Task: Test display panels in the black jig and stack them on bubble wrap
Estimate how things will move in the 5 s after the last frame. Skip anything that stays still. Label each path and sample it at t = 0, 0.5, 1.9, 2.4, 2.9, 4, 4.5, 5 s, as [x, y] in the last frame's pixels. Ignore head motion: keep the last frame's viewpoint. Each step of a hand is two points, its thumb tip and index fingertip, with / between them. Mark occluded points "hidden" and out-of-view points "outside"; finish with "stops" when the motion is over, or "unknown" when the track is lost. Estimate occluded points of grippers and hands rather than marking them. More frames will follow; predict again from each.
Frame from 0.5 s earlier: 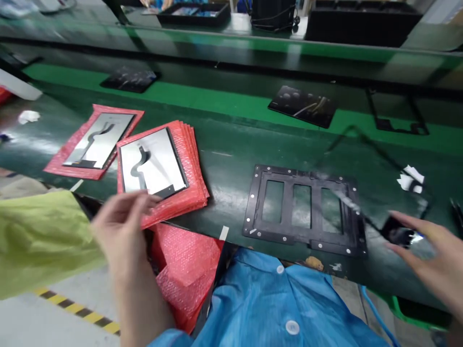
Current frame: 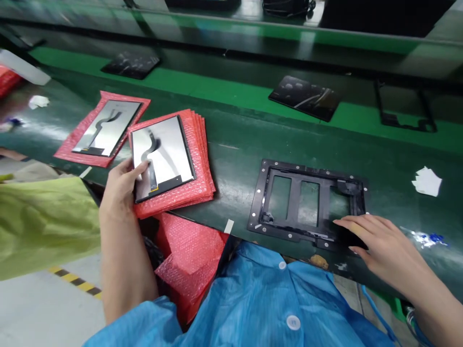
black display panel: [162, 157] [199, 146] [198, 148] [186, 147] [375, 149] [329, 207] [321, 202] [315, 201]
left hand: [155, 163]/[149, 160] [191, 145]/[182, 136] [189, 134]/[179, 135] [169, 133]/[157, 122] [271, 170]/[273, 145] [270, 211]/[267, 183] [268, 209]/[273, 193] [269, 209]/[272, 192]
right hand: [357, 238]/[334, 224] [346, 236]/[337, 218] [330, 211]/[321, 205] [309, 210]/[300, 192] [426, 183]/[364, 164] [357, 203]/[367, 197] [354, 198]/[364, 194] [347, 193]/[373, 211]

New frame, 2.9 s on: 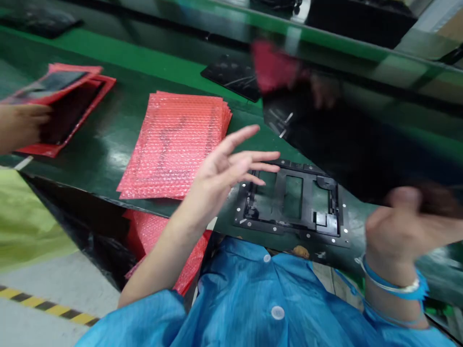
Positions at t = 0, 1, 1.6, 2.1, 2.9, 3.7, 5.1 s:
black display panel: [354, 145] [311, 201] [304, 197] [299, 196] [286, 195] [297, 195] [314, 98]
left hand: [256, 162]/[259, 137] [254, 206]/[252, 178] [253, 204]/[258, 188] [254, 204]/[257, 188] [328, 239]/[333, 224] [306, 171]/[307, 160] [274, 117]/[271, 121]
right hand: [396, 176]/[345, 159] [336, 196]/[344, 191] [333, 192]/[342, 188] [327, 188]/[348, 204] [324, 176]/[346, 178] [342, 165]/[334, 178] [349, 111]/[350, 121]

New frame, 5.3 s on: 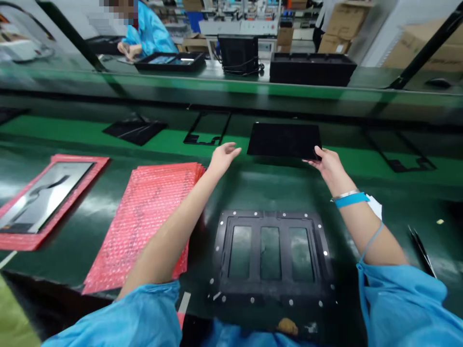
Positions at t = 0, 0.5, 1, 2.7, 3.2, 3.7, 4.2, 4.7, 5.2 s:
black display panel: [284, 141] [204, 158] stops
black display panel: hidden hidden hidden [161, 210] [155, 222] [290, 226] [290, 256] [280, 262] [279, 258]
thin black plastic frame: [208, 127] [204, 125] [274, 129] [279, 250] [253, 267] [253, 267] hidden hidden hidden
left hand: [238, 150]/[238, 147] [219, 143]/[212, 134] [269, 147]/[270, 139] [142, 223]/[128, 216] [140, 246]/[130, 224] [220, 265]/[233, 222] [228, 273]/[225, 233] [234, 273]/[232, 239] [235, 271]/[239, 248]
right hand: [310, 145]/[314, 150] [322, 152]/[319, 148] [263, 173]/[265, 155] [313, 240]/[334, 257] [262, 268]/[254, 252] [307, 253]/[307, 244] [314, 257]/[324, 250] [310, 254]/[319, 247] [307, 251]/[316, 241]

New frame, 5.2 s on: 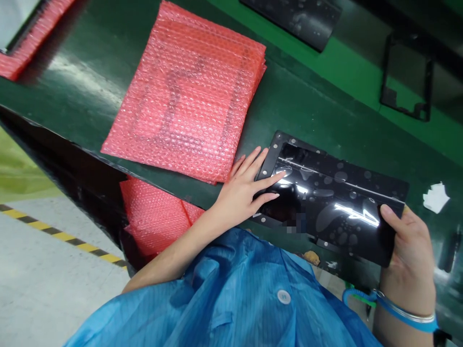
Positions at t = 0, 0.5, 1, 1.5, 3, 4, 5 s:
black display panel: [333, 200] [329, 197] [336, 193] [365, 203] outside [437, 44] [437, 44]
thin black plastic frame: [407, 77] [407, 77] [407, 77] [407, 77] [407, 77] [420, 63] [329, 200]
pink bubble wrap sheet: [187, 94] [187, 94] [187, 94] [187, 94] [187, 94] [187, 94] [174, 226]
left hand: [276, 196]/[283, 176] [274, 192]/[282, 174] [344, 254]/[354, 233] [339, 188]/[346, 162] [310, 62]/[310, 45] [393, 130]/[411, 105] [153, 188]/[152, 182]
right hand: [375, 205]/[377, 199] [364, 195]/[380, 222] [356, 174]/[386, 186] [380, 173]/[389, 186] [445, 120]/[431, 136] [425, 101]/[408, 108] [385, 200]/[374, 193]

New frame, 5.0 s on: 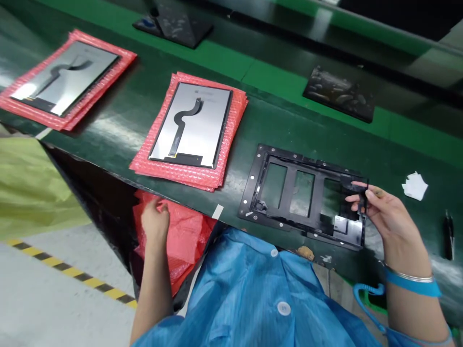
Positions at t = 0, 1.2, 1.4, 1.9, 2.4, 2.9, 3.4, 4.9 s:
black display panel: [192, 123] [187, 115] [184, 99] [267, 145] [314, 169] [352, 187] [329, 202] [323, 200]
thin black plastic frame: [310, 196] [301, 189] [303, 189] [327, 194] [316, 187] [316, 187] hidden hidden
pink bubble wrap sheet: [179, 236] [165, 220] stops
left hand: [163, 203]/[162, 198] [175, 123]/[157, 112] [163, 114]/[150, 102] [257, 146]/[238, 129] [299, 146]/[303, 126] [282, 137]/[284, 131] [272, 193]/[269, 160] [271, 194]/[277, 177]
right hand: [357, 190]/[351, 187] [311, 230]/[315, 206] [313, 228]/[318, 207] [314, 227]/[326, 203] unknown

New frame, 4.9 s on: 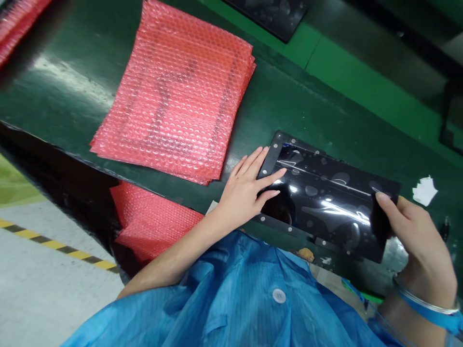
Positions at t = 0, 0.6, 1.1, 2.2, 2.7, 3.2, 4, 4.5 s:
black display panel: [329, 199] [304, 189] [310, 188] [333, 181] [337, 159] [345, 118] [321, 23] [321, 23]
thin black plastic frame: [454, 120] [454, 120] [454, 120] [454, 120] [454, 120] [454, 120] [395, 65] [379, 72]
pink bubble wrap sheet: [176, 93] [176, 93] [176, 93] [176, 93] [176, 93] [176, 93] [157, 68] [109, 191]
left hand: [277, 192]/[285, 172] [343, 262]/[353, 234] [346, 203]/[351, 182] [307, 116]/[292, 135] [314, 119]/[294, 129] [302, 135]/[289, 141] [172, 91]/[163, 103] [128, 182]/[130, 188]
right hand: [370, 193]/[379, 214] [357, 177]/[384, 188] [371, 174]/[380, 188] [397, 182]/[375, 187] [397, 183]/[375, 180] [403, 151]/[392, 139] [361, 82]/[369, 81] [374, 110]/[383, 91]

